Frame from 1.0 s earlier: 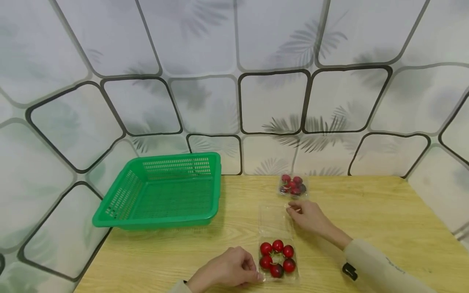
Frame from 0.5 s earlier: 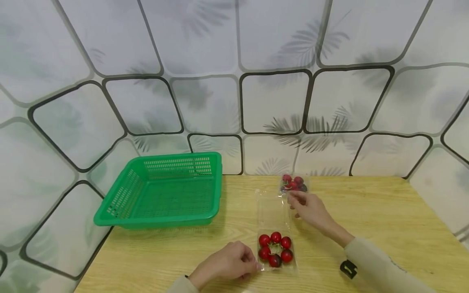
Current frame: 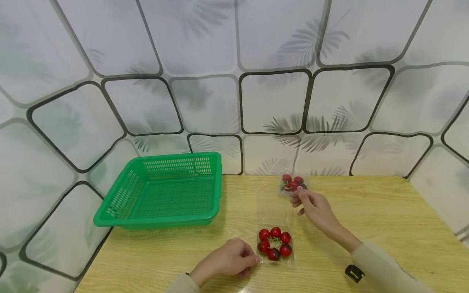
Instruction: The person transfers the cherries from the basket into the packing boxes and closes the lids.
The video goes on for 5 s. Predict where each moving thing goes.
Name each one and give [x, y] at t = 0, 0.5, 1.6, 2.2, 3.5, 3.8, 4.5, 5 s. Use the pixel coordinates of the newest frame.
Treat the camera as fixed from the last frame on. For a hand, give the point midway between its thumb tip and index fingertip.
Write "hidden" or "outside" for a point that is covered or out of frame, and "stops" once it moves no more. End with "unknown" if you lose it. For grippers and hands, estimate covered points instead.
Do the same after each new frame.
right hand: [294, 194] [294, 203] [290, 232] [288, 242] [296, 260] stops

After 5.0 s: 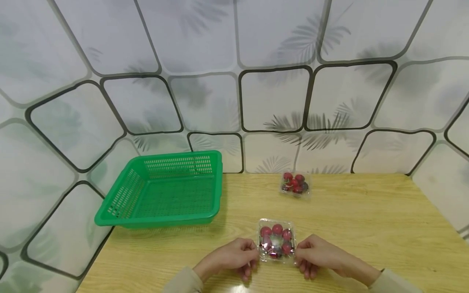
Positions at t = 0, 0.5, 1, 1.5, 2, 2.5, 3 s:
clear plastic box of cherries: [276, 241] [276, 241] [276, 241] [276, 241] [275, 238] [266, 218] [261, 202]
left hand: [258, 258] [259, 258] [259, 259] [258, 259] [255, 252] [234, 245] [205, 219]
right hand: [296, 261] [296, 261] [297, 261] [298, 261] [288, 241] [271, 226] [266, 209]

